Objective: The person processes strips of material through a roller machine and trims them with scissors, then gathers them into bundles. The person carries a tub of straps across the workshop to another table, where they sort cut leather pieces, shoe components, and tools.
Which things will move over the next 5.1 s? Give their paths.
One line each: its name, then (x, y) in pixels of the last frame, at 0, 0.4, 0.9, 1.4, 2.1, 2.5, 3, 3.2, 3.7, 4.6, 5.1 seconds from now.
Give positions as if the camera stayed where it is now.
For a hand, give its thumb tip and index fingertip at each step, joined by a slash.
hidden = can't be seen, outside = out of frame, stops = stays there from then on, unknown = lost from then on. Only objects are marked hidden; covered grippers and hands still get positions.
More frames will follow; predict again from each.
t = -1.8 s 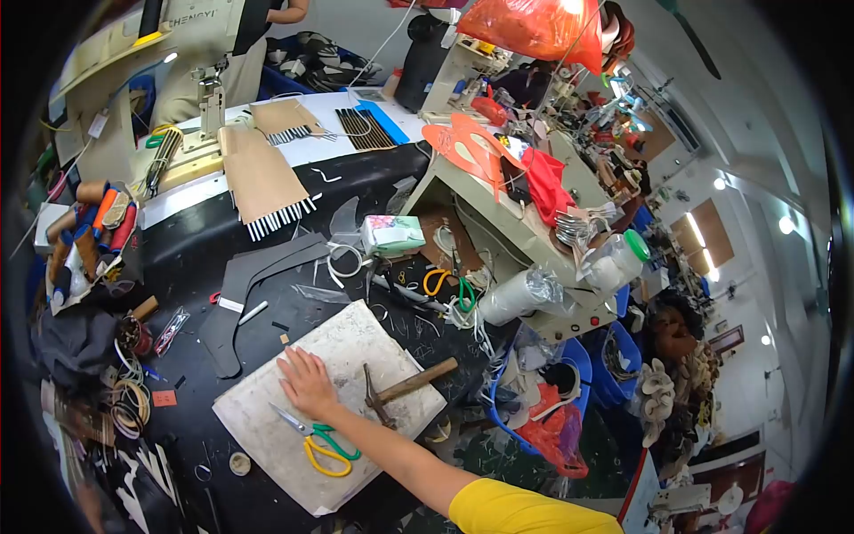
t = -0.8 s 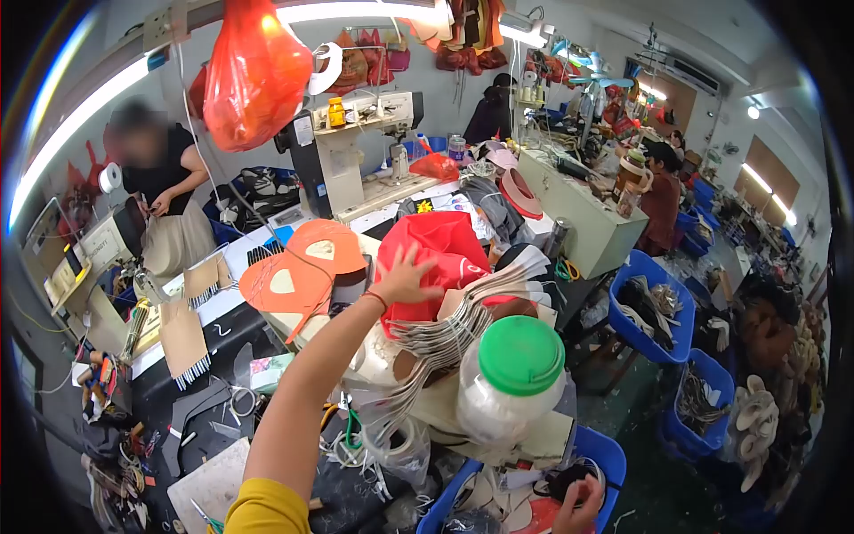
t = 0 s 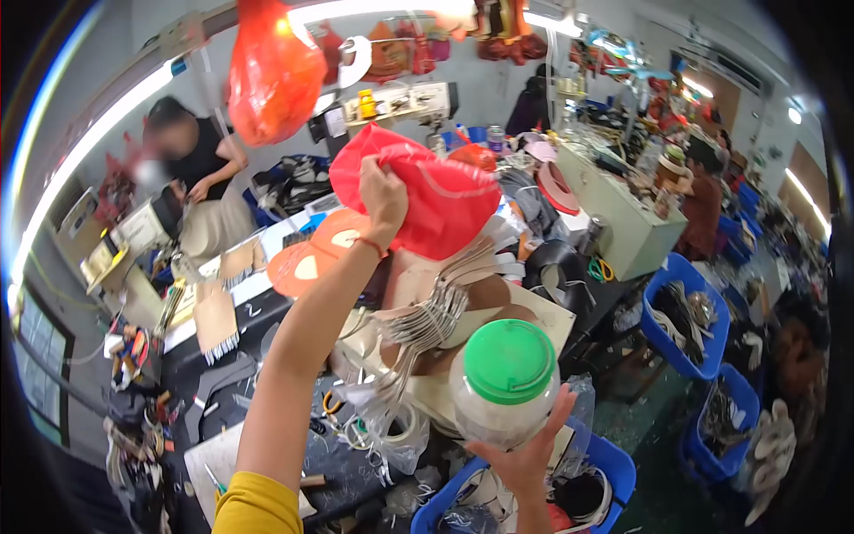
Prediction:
red fabric bag: (420, 194) (376, 239) (377, 253) (370, 243) stops
green floral tissue pack: (294, 353) (294, 353) (294, 353) (294, 353) (294, 353) (294, 353) (345, 353) hidden hidden hidden hidden
brown leather sheet: (356, 356) (356, 356) (356, 356) (356, 356) (383, 337) (358, 355) hidden hidden hidden hidden hidden
stack of black and white leather pieces: (136, 487) (136, 487) (136, 487) (136, 487) (136, 487) (136, 487) (136, 487) (136, 487) (136, 487) (136, 487) (136, 512)
left hand: (387, 163)/(384, 159) (405, 277)/(395, 241) (308, 321)/(305, 295) (260, 480)/(250, 469) (267, 479)/(259, 469) unknown
right hand: (475, 442)/(573, 396) (476, 412)/(565, 371) (457, 435)/(504, 418) (323, 448)/(324, 433) (396, 323)/(417, 319) (309, 359)/(325, 333) (307, 372)/(323, 348) (321, 435)/(326, 414) outside outside (152, 517)/(158, 520)

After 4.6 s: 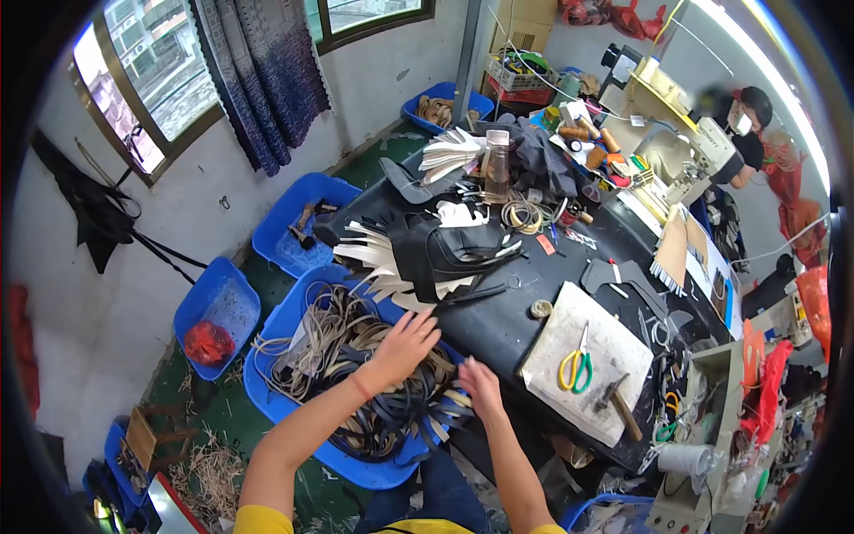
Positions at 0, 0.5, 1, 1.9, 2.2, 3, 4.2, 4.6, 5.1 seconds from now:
stack of black and white leather pieces: (424, 258) (434, 259) (444, 261) (430, 260) (433, 260) (378, 194) (454, 248) (450, 238) (450, 238)
left hand: (422, 351)/(434, 329) (430, 269)/(456, 236) (440, 250)/(432, 226) (429, 236)/(427, 247) (430, 240)/(428, 248) (333, 206)/(333, 192) (439, 260)/(460, 231) (403, 456)/(419, 436) (478, 532)/(480, 517)
right hand: (475, 361)/(466, 364) (475, 279)/(473, 286) (501, 256)/(479, 270) (481, 256)/(461, 268) (479, 263)/(458, 264) (453, 207)/(443, 200) (471, 410)/(474, 405) outside outside

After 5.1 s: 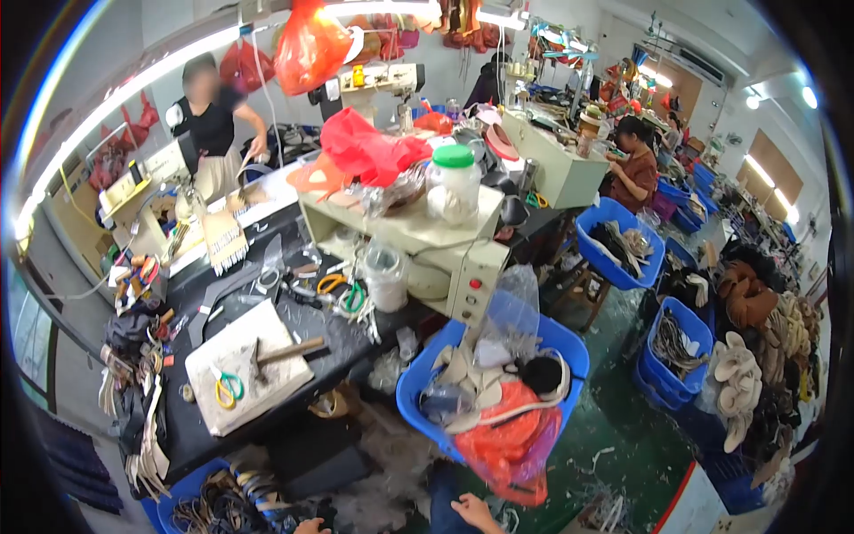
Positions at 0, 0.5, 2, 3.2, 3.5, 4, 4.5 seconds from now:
red fabric bag: (371, 147) (371, 147) (403, 107) (417, 146) stops
plastic-wrapped stack of clear cups: (386, 275) (386, 275) (386, 275) (386, 275) (383, 279) (395, 282) (407, 260)
left hand: (331, 530)/(324, 520) (395, 444)/(389, 438) (365, 89)/(371, 78) (267, 306)/(255, 301) stops
right hand: (451, 504)/(461, 498) (469, 454)/(473, 454) (412, 95)/(416, 94) (312, 206)/(311, 194) (361, 270)/(365, 253) (371, 274)/(382, 277) (382, 263)/(397, 272)

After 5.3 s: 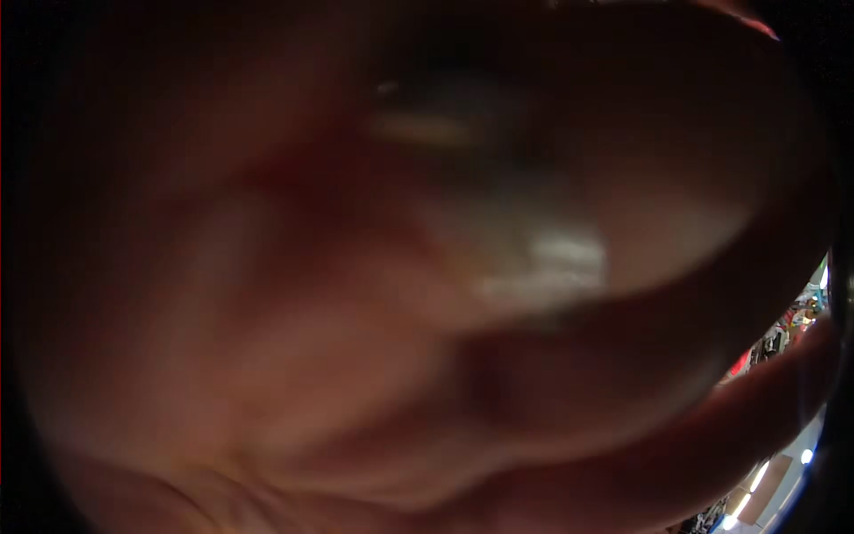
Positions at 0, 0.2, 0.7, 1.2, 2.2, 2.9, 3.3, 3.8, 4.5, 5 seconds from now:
red plastic bag: (488, 498) (488, 498) (488, 498) (488, 498) (488, 498) (488, 498) (488, 498) (483, 498) (526, 521) (491, 505)

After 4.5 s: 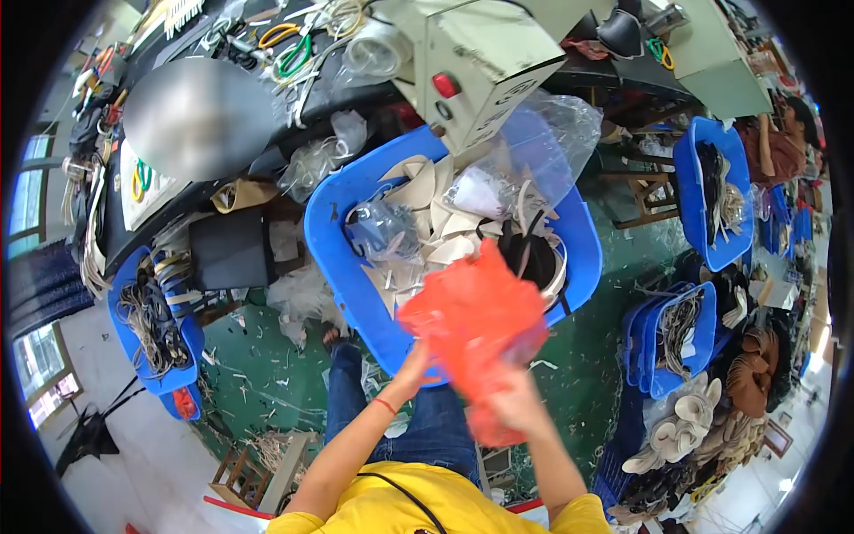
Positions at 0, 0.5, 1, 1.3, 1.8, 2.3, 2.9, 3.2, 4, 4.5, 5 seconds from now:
red plastic bag: (476, 327) (435, 320) (432, 318) (437, 317) (420, 312) stops
roll of black and white straps: (536, 262) (525, 266) (510, 260) (524, 275) (634, 353) (638, 446) (643, 342) hidden (239, 44) (294, 26) (294, 26)
clear plastic bag with white contents: (523, 163) (523, 163) (523, 163) (523, 163) (523, 163) (501, 184) (409, 318) (286, 287) (165, 251) (151, 125) (218, 19)
left hand: (428, 340)/(436, 340) (400, 323)/(392, 315) (404, 321)/(387, 316) (396, 301)/(378, 291) (567, 206)/(555, 151) (502, 221)/(506, 209) (342, 370)/(348, 360) (228, 338)/(234, 331) (139, 269)/(144, 267) (111, 172)/(114, 157) (188, 91)/(179, 80)
right hand: (494, 389)/(488, 380) (546, 253)/(567, 258) (511, 267)/(538, 263) (540, 280)/(563, 279) (650, 370)/(666, 356) (622, 402)/(627, 393) (575, 334)/(579, 314) unknown

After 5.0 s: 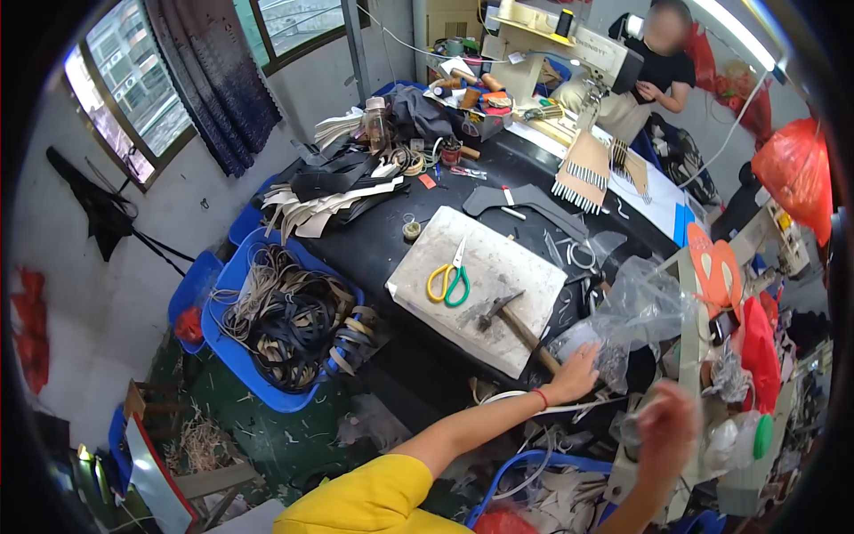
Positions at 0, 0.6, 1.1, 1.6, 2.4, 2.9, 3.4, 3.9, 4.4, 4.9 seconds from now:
clump of translucent plastic scraps: (374, 425) (374, 425) (374, 425) (374, 425) (374, 425) (412, 425) outside outside stops
clump of translucent plastic scraps: hidden (462, 448) (462, 448) (462, 448) (462, 448) (462, 448) (462, 448) (472, 441) (426, 460) outside
left hand: (594, 372)/(593, 345) (326, 472)/(322, 465) (309, 514)/(306, 502) (260, 467)/(262, 456) (394, 405)/(417, 403) (385, 385)/(394, 373) (388, 388)/(399, 375) (402, 404)/(416, 394) stops

